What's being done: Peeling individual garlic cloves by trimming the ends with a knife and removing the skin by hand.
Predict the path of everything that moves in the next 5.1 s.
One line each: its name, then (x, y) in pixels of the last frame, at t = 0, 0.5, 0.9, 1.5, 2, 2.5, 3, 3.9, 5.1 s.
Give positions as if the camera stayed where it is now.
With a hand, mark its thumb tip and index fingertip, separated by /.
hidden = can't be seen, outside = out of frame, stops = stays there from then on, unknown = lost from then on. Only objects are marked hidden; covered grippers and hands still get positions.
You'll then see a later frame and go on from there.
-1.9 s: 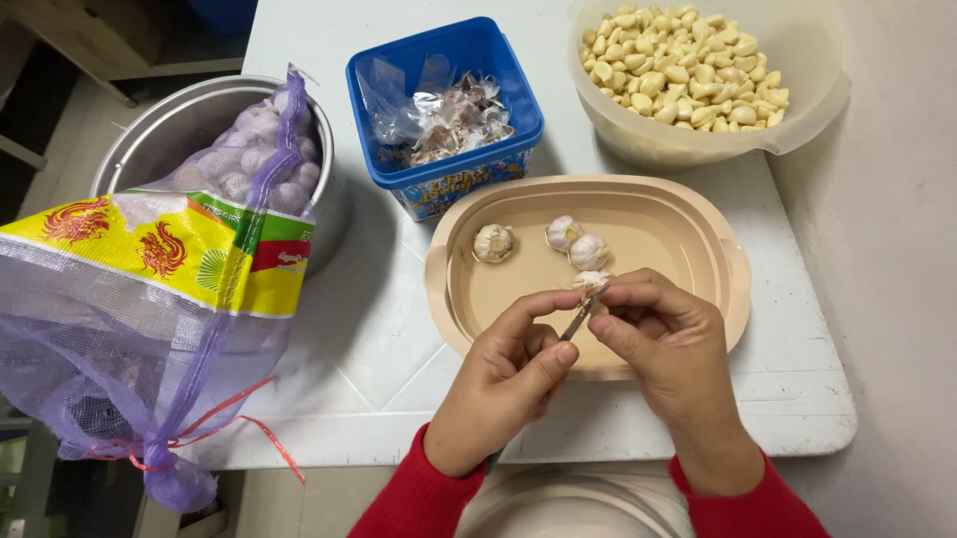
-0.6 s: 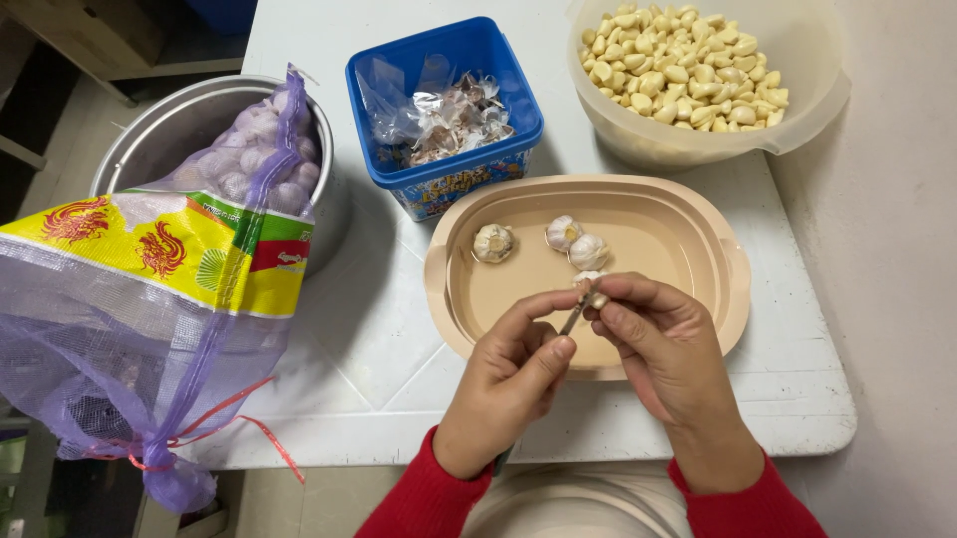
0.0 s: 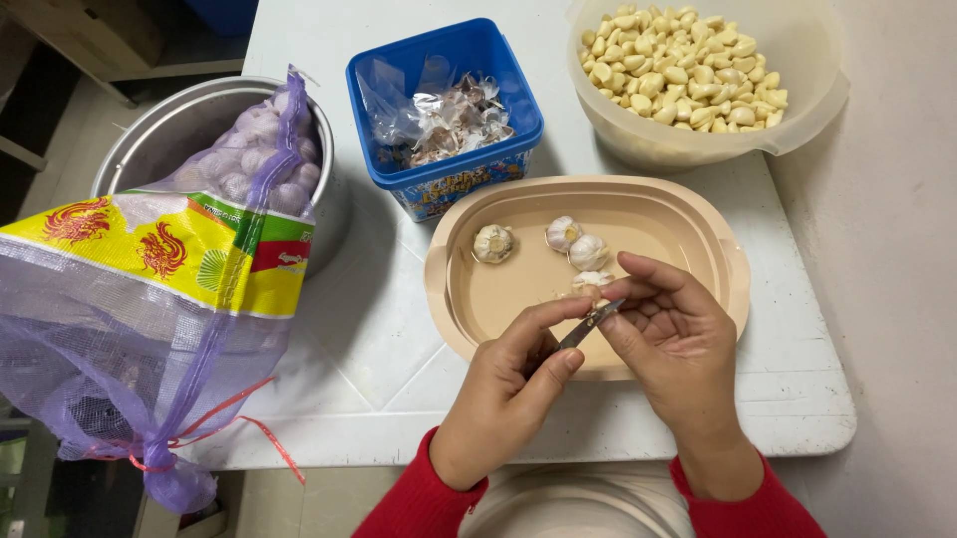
small knife with dark green handle: (580, 330) (572, 325) (542, 276) (509, 208) (487, 161) (529, 287) (533, 289) (581, 313) (573, 316)
garlic clove: (603, 309) (602, 304) (629, 277) hidden hidden hidden hidden hidden hidden
garlic clove: hidden hidden hidden hidden hidden hidden (579, 274) (592, 291) (591, 300)
left hand: (579, 353)/(591, 306) (571, 348)/(586, 303) (543, 298)/(557, 249) (439, 127)/(454, 100) (479, 189)/(486, 139) (526, 303)/(539, 254) (529, 309)/(535, 266) (578, 338)/(583, 279) (572, 336)/(581, 297)
right hand: (600, 317)/(623, 261) (600, 320)/(623, 271) (621, 294)/(650, 244) (636, 155)/(637, 121) (591, 309)/(582, 293) (583, 326)/(583, 316) (585, 280)/(582, 270) (601, 300)/(597, 281) (591, 311)/(588, 297)

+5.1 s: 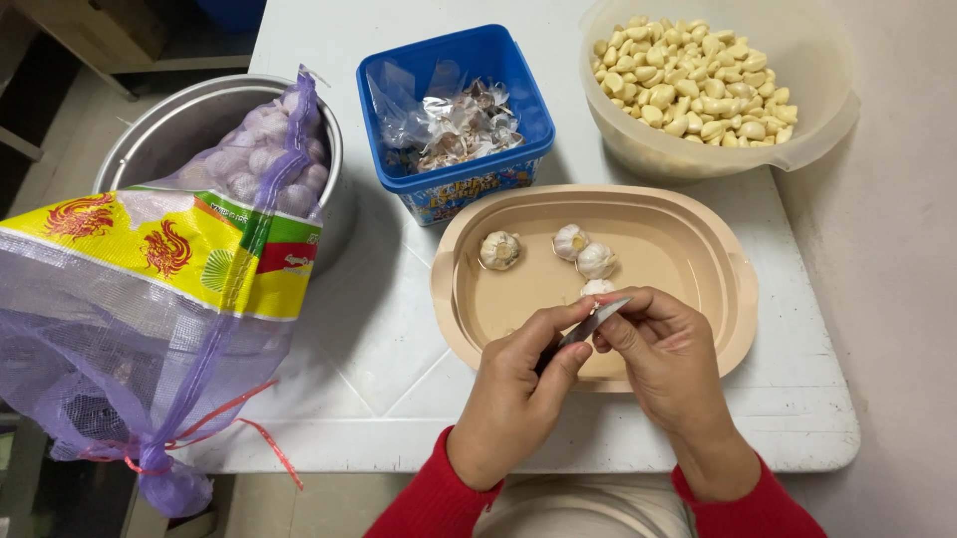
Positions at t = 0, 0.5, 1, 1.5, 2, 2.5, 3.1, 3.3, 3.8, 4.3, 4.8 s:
small knife with dark green handle: (586, 326) (587, 309) (587, 313) (584, 309) (555, 303) (592, 323) (586, 327) stops
left hand: (584, 347)/(594, 308) (582, 337)/(588, 309) (584, 338)/(595, 304) (578, 333)/(589, 306) (550, 312)/(561, 279) (591, 346)/(599, 293) (585, 350)/(598, 303) (579, 346)/(595, 301) (585, 346)/(594, 297) (579, 346)/(595, 299) (575, 348)/(593, 303)
right hand: (601, 321)/(599, 306) (594, 319)/(600, 309) (599, 314)/(605, 304) (610, 319)/(608, 291) (610, 322)/(610, 296) (602, 323)/(611, 287) (598, 331)/(612, 295) (604, 327)/(610, 294) stops

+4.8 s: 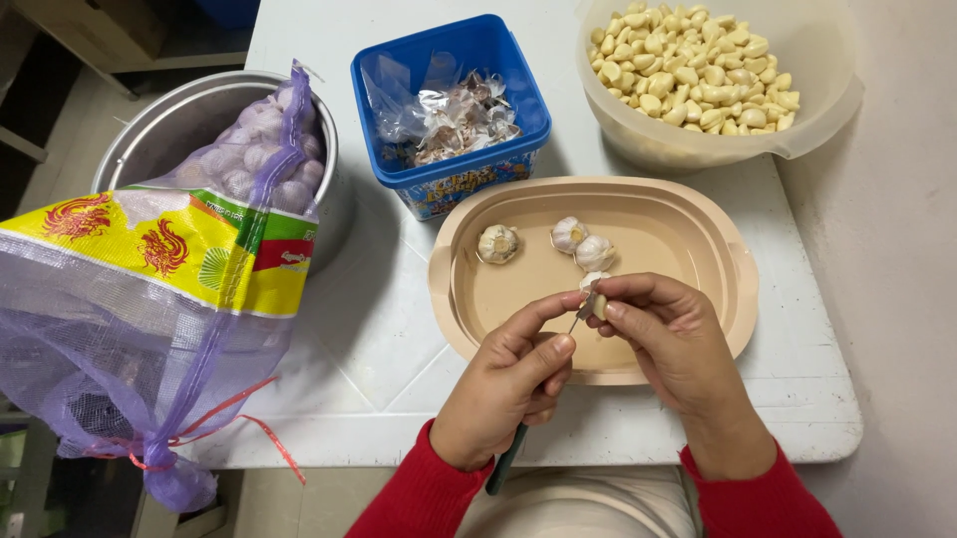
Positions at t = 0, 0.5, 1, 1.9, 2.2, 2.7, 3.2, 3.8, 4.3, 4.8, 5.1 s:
small knife with dark green handle: (577, 320) (567, 313) (592, 333) (578, 321) (580, 329) (568, 326) (563, 323) (579, 330) (584, 334) (571, 313) (580, 327)
left hand: (570, 342)/(590, 296) (566, 336)/(577, 288) (592, 355)/(601, 296) (572, 343)/(589, 296) (581, 352)/(596, 299) (567, 344)/(588, 301) (562, 343)/(581, 297) (579, 351)/(593, 301) (578, 357)/(597, 300) (564, 339)/(584, 288) (575, 349)/(595, 294)

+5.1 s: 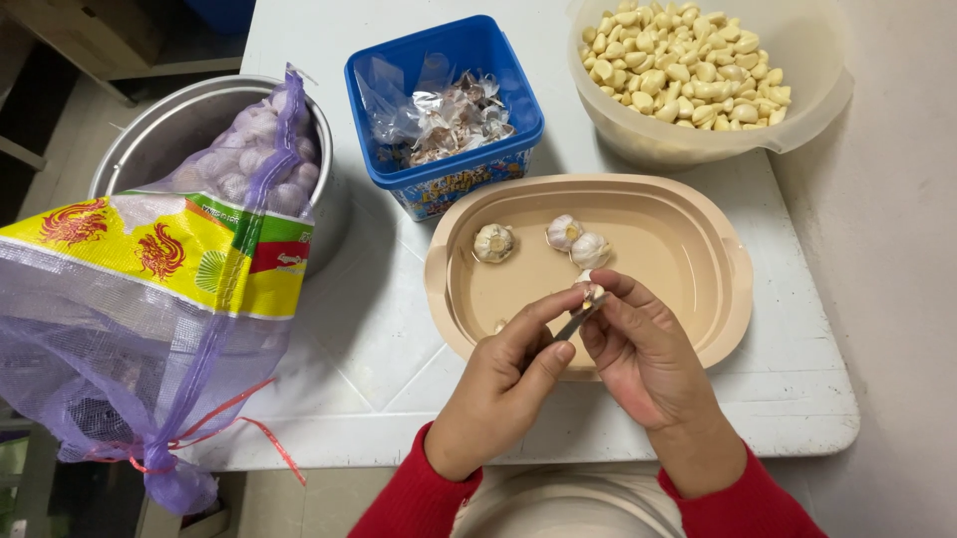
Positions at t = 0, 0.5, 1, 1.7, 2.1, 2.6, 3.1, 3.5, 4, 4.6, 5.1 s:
small knife with dark green handle: (573, 324) (572, 327) (560, 313) (571, 328) (560, 325) (554, 319) (557, 317) (555, 329) (489, 215) (435, 121) (431, 88)
garlic clove: (594, 294) (598, 298) (594, 298) (597, 298) (592, 298) (588, 295) (590, 288) (599, 278) (600, 275) (597, 275) (672, 182)
left hand: (568, 346)/(587, 292) (573, 347)/(591, 295) (557, 334)/(575, 286) (570, 350)/(589, 297) (561, 341)/(587, 294) (561, 333)/(582, 287) (557, 335)/(575, 289) (559, 346)/(583, 304) (435, 121)/(442, 99) (446, 140)/(450, 131) (433, 135)/(428, 139)
right hand: (607, 302)/(599, 279) (605, 304)/(599, 280) (604, 303)/(599, 283) (606, 301)/(596, 279) (603, 305)/(599, 278) (594, 308)/(594, 265) (598, 299)/(592, 269) (617, 291)/(606, 257) (618, 287)/(605, 252) (613, 286)/(598, 250) (685, 195)/(687, 157)

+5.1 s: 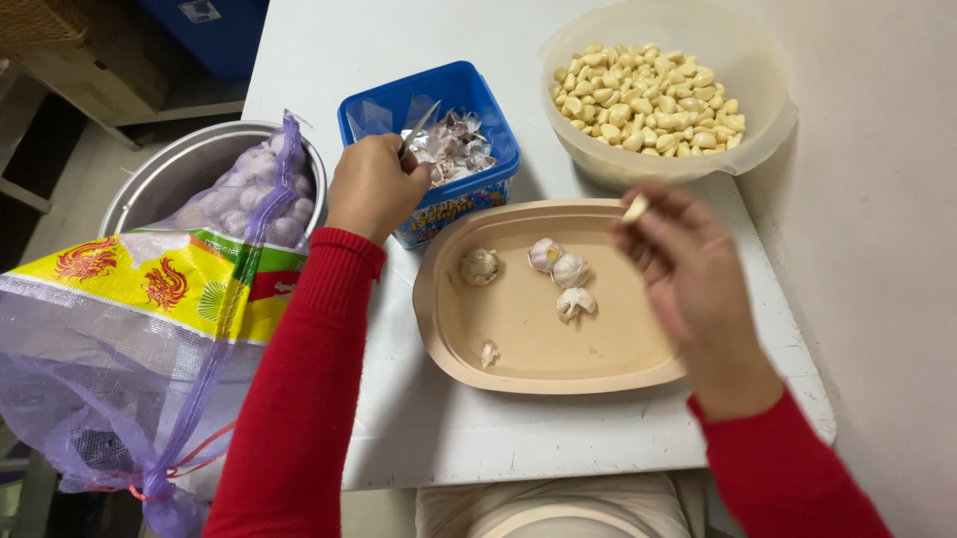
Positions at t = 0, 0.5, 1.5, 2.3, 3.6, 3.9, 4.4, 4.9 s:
small knife with dark green handle: (414, 131) (412, 138) (528, 293) (513, 301) (508, 312) (510, 315) (495, 306) (520, 295)
partial garlic bulb: (576, 303) (576, 303) (558, 308) (531, 315) (519, 324) (517, 326) (513, 315) hidden
left hand: (418, 173)/(413, 176) (415, 170)/(403, 185) (496, 309)/(500, 306) (511, 315)/(514, 330) (532, 346)/(524, 319) (528, 344)/(527, 321) (521, 324)/(523, 292) (516, 328)/(500, 312)
right hand: (646, 220)/(646, 187) (623, 192)/(616, 159) (577, 322)/(564, 295) (534, 327)/(528, 296) (537, 328)/(534, 313) (536, 328)/(531, 318) (560, 305)/(545, 282) (568, 305)/(564, 279)

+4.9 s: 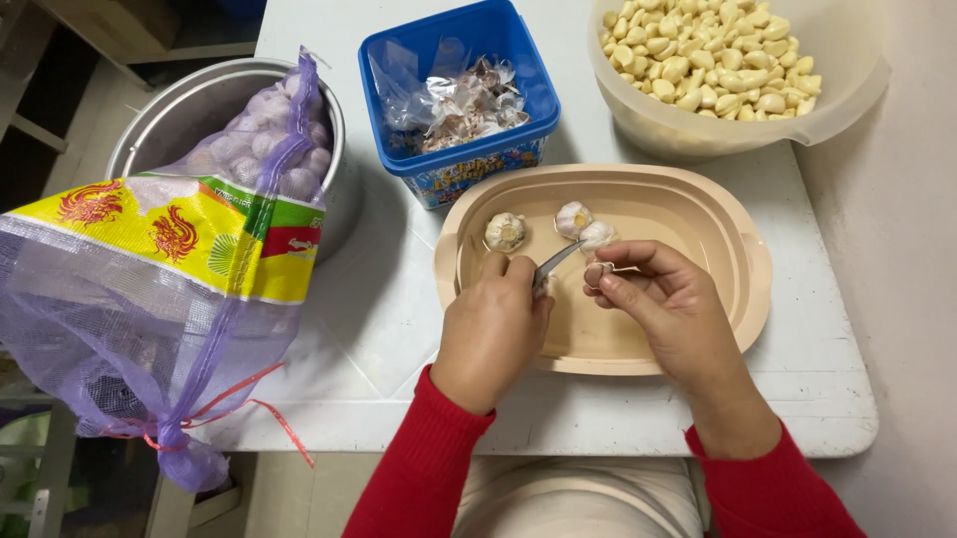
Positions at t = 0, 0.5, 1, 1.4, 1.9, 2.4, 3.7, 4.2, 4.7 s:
small knife with dark green handle: (549, 266) (539, 261) (559, 276) (544, 250) (545, 259) (585, 230) (589, 264) (586, 268) (584, 273)
garlic clove: (597, 273) (620, 273) hidden hidden hidden hidden hidden hidden hidden
garlic clove: hidden hidden (571, 288) (556, 274) (594, 259) (603, 251) (584, 289) (580, 294) (579, 298)
left hand: (542, 302)/(526, 283) (530, 280)/(524, 236) (566, 299)/(560, 287) (547, 273)/(556, 271) (534, 293)/(523, 280) (547, 256)/(584, 220) (575, 284)/(543, 287) (572, 284)/(545, 294) (570, 291)/(541, 296)
right hand: (603, 281)/(600, 251) (623, 282)/(619, 263) (575, 306)/(574, 278) (560, 291)/(561, 264) (597, 266)/(598, 242) (614, 261)/(610, 232) (595, 287)/(582, 266) stops

